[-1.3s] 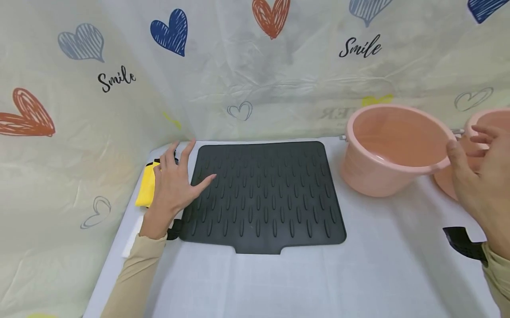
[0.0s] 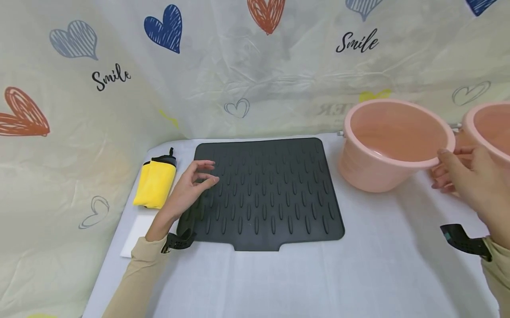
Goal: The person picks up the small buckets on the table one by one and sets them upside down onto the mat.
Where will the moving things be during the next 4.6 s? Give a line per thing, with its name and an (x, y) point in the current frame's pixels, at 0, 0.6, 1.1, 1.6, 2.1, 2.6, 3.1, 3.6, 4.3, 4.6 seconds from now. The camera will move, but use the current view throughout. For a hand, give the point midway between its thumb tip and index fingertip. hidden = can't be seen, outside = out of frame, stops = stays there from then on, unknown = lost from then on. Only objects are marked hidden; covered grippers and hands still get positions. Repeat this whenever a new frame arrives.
small pink plastic bucket: (393, 146) (393, 146) (394, 145) (393, 146) (390, 145) (388, 145) (387, 144) (378, 145) (369, 137) (358, 136)
left hand: (221, 172) (222, 173) (224, 176) (224, 178) (226, 180) (228, 183) (230, 185) (231, 186) (236, 188) (239, 189)
right hand: (444, 154) (437, 146) (440, 145) (443, 142) (440, 140) (443, 137) (446, 135) (437, 132) (432, 124) (420, 121)

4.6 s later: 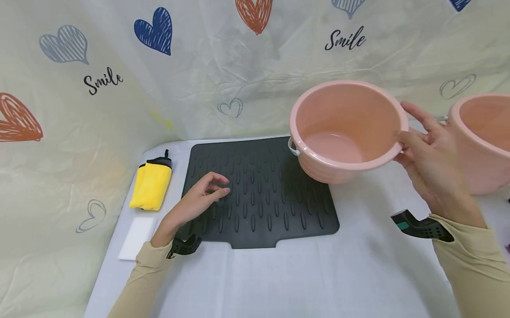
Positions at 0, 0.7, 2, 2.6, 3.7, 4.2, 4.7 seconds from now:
small pink plastic bucket: (347, 132) (329, 126) (301, 143) (297, 142) (277, 145) (272, 148) (271, 146)
left hand: (234, 188) (236, 187) (238, 176) (239, 165) (239, 182) (231, 179) (229, 169)
right hand: (405, 116) (392, 112) (368, 120) (362, 122) (344, 127) (336, 132) (336, 131)

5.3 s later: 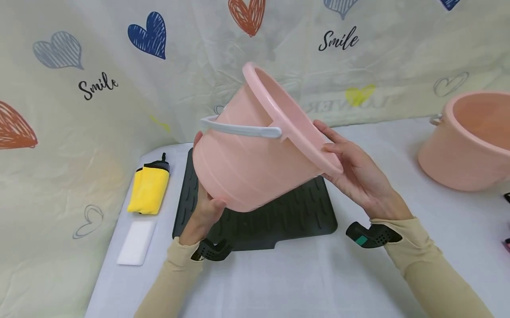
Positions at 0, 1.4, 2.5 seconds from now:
small pink plastic bucket: (261, 145) (257, 148) (250, 148)
right hand: (327, 133) (321, 142) (315, 149)

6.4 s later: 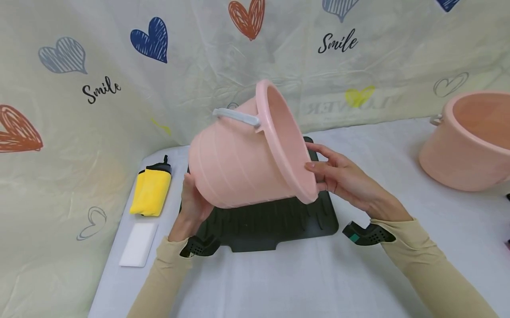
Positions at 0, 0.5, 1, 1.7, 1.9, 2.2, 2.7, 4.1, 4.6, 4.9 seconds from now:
small pink plastic bucket: (253, 152) (252, 153) (259, 152) (256, 157) (255, 158) (256, 158) (257, 154) (244, 159) (244, 158) (245, 155)
right hand: (310, 156) (309, 158) (311, 160) (309, 161) (305, 165) (307, 169) (309, 171) (301, 165) stops

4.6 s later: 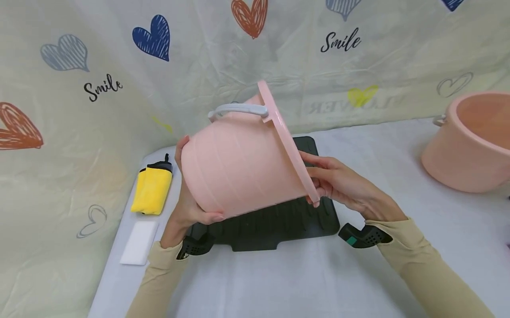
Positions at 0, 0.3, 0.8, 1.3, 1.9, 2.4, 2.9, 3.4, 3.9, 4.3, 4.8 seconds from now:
small pink plastic bucket: (246, 157) (247, 154) (240, 146) (208, 134) (195, 133) (201, 150) (201, 161) (204, 164) (206, 168) stops
left hand: (212, 171) (212, 166) (210, 164) (196, 148) (184, 138) (193, 145) (203, 149) (207, 151) (213, 154) (223, 154) (223, 153)
right hand: (302, 161) (302, 162) (299, 164) (299, 166) (305, 171) stops

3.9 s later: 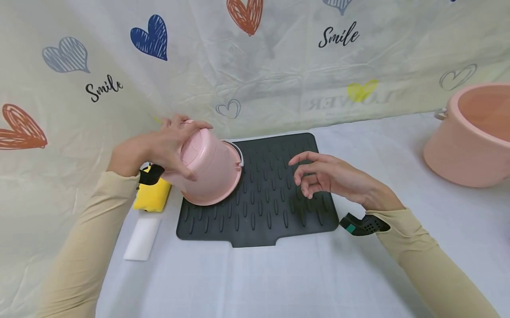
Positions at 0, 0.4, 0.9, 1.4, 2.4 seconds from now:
left hand: (211, 152) (220, 152) stops

